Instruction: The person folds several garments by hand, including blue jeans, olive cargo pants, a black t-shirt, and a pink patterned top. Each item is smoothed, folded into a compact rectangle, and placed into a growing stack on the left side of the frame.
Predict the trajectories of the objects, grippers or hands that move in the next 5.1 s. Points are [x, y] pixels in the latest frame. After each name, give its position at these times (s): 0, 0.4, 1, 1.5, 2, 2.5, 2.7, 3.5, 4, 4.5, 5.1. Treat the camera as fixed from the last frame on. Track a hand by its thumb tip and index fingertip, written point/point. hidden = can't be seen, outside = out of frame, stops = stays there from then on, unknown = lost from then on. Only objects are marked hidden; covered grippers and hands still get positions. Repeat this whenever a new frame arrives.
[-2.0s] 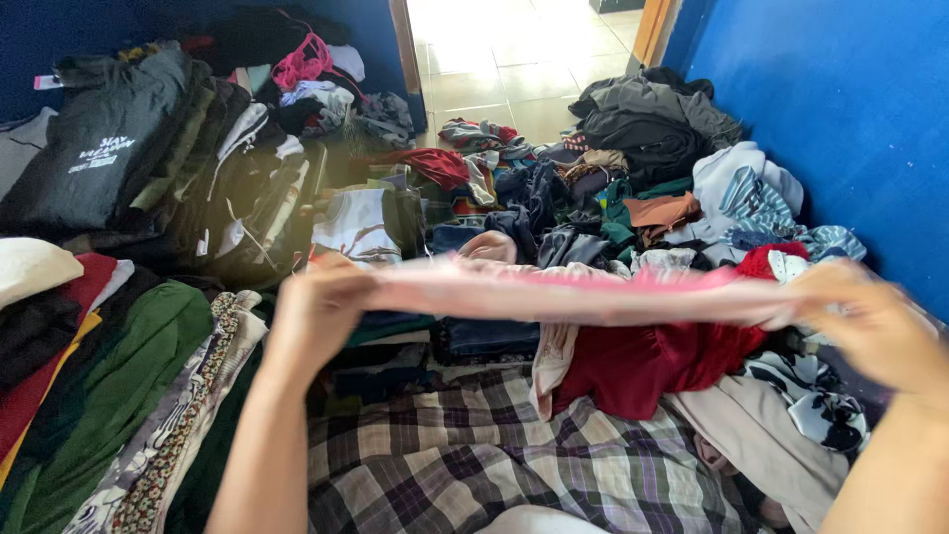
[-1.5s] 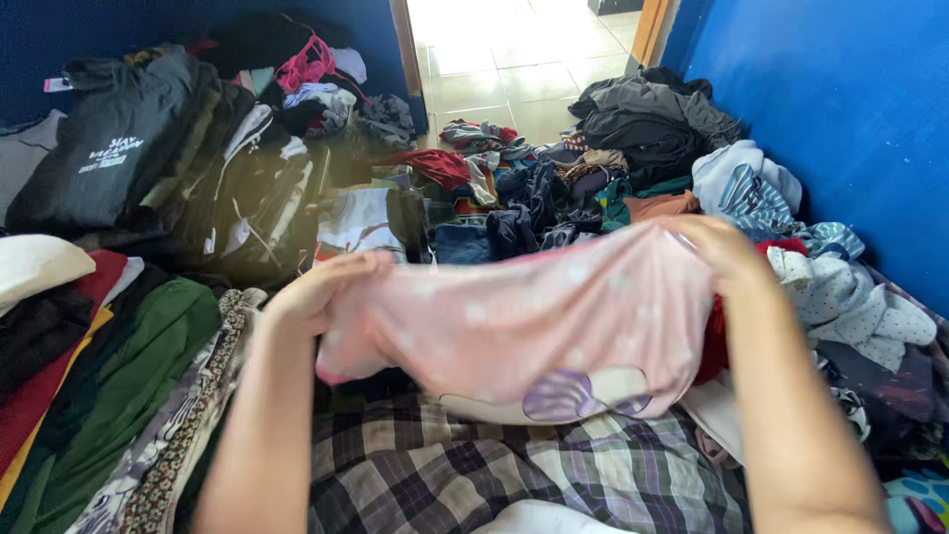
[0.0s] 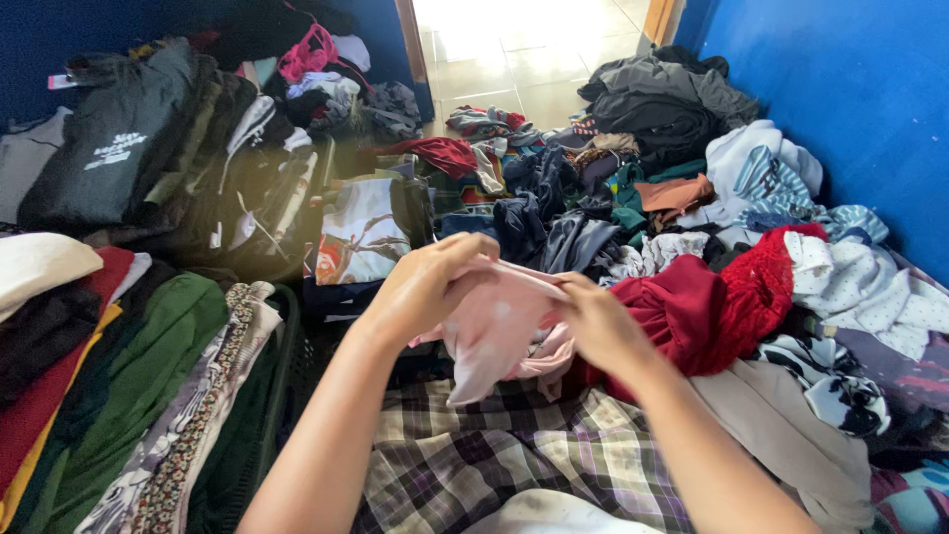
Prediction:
pink Hello Kitty top: [501, 323] [521, 311] [471, 333] [434, 325] [391, 330] [459, 254] [386, 331] [377, 268] [366, 307] [370, 315] [358, 304]
left hand: [486, 280]/[490, 259] [437, 300]/[432, 289] [455, 288]/[454, 258] [412, 276]/[408, 277] [257, 276]/[263, 280] [128, 268]/[145, 279] [104, 266]/[119, 286] [30, 302]/[54, 297] [34, 342]/[43, 333] [37, 329]/[60, 315] [28, 300]/[37, 284]
right hand: [553, 306]/[543, 301] [626, 259]/[608, 244] [464, 283]/[465, 256] [459, 347]/[473, 305] [554, 300]/[565, 293] [642, 251]/[634, 235] [625, 296]/[602, 286] [685, 224]/[693, 202] [544, 368]/[541, 354] [628, 264]/[633, 267] [457, 367]/[461, 311]

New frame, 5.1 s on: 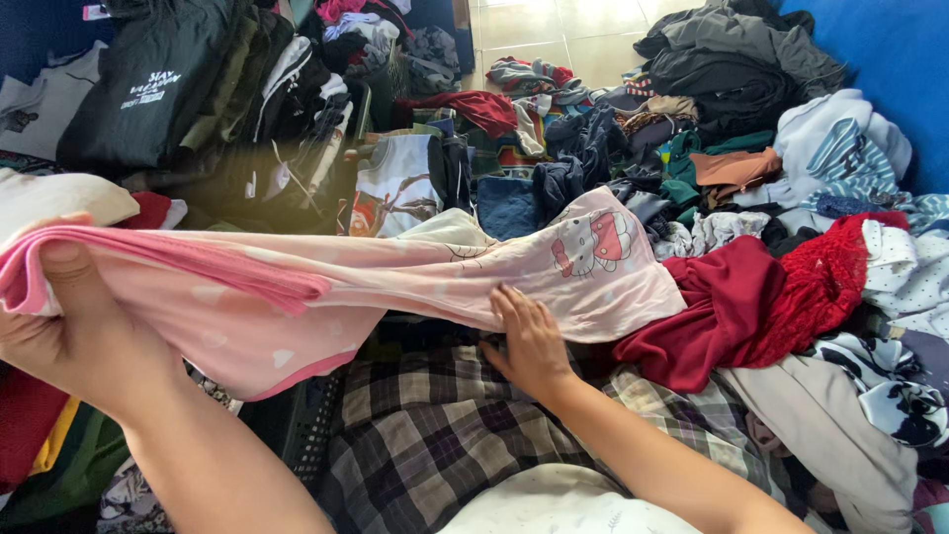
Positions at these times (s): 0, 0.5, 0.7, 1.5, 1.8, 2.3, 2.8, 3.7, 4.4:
pink Hello Kitty top: [400, 279] [478, 265] [531, 302] [533, 319] [535, 260] [566, 268] [593, 237] [589, 179] [723, 374]
left hand: [76, 254]/[85, 236] [410, 59]/outside [558, 162]/[561, 77] [444, 289]/[453, 281] [412, 186]/[427, 181] [434, 164]/[453, 151] [463, 167]/[443, 114] [483, 37]/[485, 9] [690, 492]/[696, 469]
right hand: [491, 348]/[502, 292] [559, 409]/[551, 407] [556, 451]/[548, 449] [669, 235]/[611, 253] [724, 178]/[685, 180] [720, 201]/[668, 206] [761, 148]/[740, 136] [791, 61]/[788, 39] outside/[923, 360]

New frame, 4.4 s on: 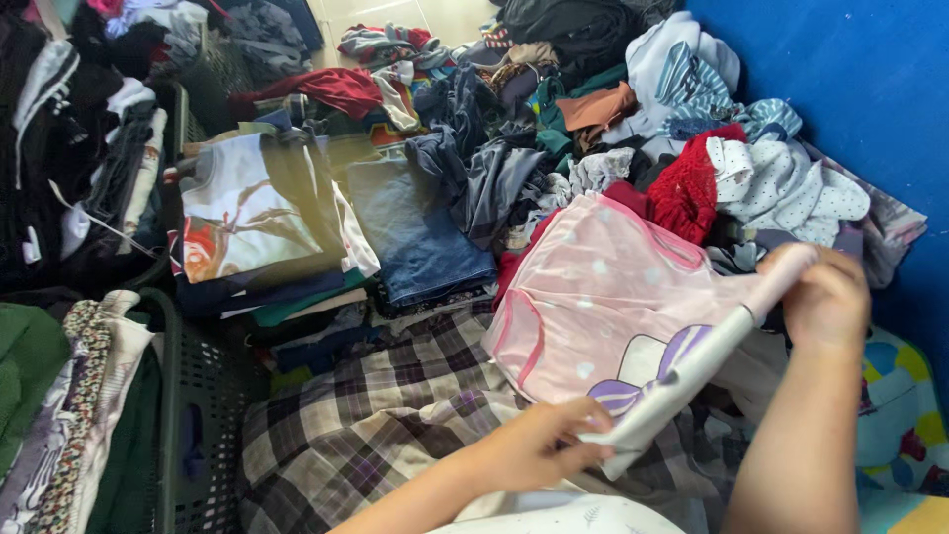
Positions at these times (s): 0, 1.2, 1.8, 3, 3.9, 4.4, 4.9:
pink Hello Kitty top: [623, 319] [589, 277] [510, 206] [416, 210] stops
dark teal garment: [553, 122] [553, 122] [553, 122] [553, 122] [553, 130] [555, 130] [581, 145]
gray-blue garment: [498, 185] [498, 185] [498, 185] [531, 150] [521, 174] stops
left hand: [605, 450]/[608, 424] [542, 360]/[541, 361] [459, 206]/[462, 182] [456, 227]/[426, 193] [471, 210]/[443, 172] [469, 210]/[443, 173] [471, 213]/[446, 185]
right hand: [812, 275]/[786, 261] [590, 321]/[589, 304] [569, 191]/[547, 174] [552, 183]/[549, 181] [565, 165]/[578, 152] [560, 157]/[565, 154] [574, 172]/[585, 173]

